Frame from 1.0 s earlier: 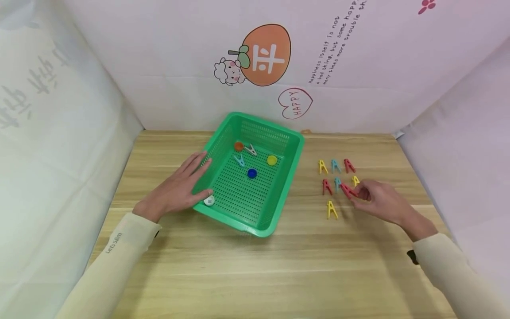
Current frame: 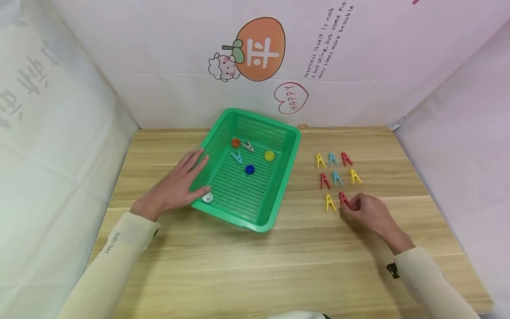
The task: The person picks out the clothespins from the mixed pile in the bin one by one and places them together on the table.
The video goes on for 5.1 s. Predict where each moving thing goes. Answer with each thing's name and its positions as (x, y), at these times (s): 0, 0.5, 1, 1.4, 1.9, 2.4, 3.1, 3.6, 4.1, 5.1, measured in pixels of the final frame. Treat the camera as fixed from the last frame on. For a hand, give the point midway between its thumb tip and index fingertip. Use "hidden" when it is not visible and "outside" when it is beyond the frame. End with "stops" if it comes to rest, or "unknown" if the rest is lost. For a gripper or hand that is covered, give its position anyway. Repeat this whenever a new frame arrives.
right hand: (352, 208) (356, 198) (336, 163) (310, 143) (279, 131) (251, 139) (242, 153) (243, 159) (243, 159) (255, 156)

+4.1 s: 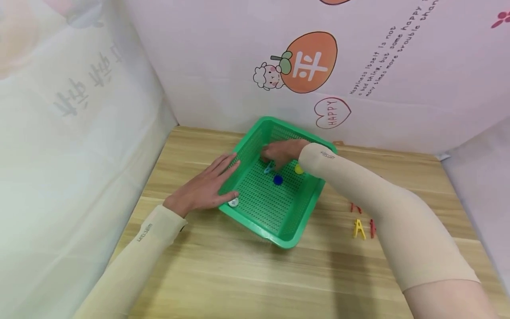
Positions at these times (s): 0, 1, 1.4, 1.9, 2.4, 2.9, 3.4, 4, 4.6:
light blue clothespin: (269, 167) (277, 168) (296, 169) (328, 173) (373, 192) (394, 211) (401, 226) stops
right hand: (274, 167) (288, 167) (308, 169) (341, 176) (383, 197) (403, 219) (407, 234) (407, 234) (409, 212)

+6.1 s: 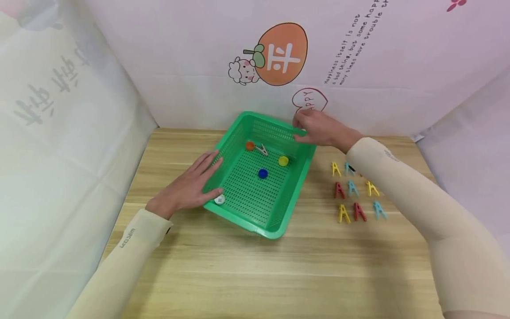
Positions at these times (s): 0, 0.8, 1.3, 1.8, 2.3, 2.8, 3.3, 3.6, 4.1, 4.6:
white clothespin: (262, 150) (262, 150) (262, 150) (257, 158) (255, 159) (260, 164) (261, 165) (263, 160) (294, 153) (332, 163)
right hand: (299, 133) (270, 146) (268, 150) (265, 160) (260, 156) (267, 159) (271, 162) (277, 158) (310, 156) (348, 170)

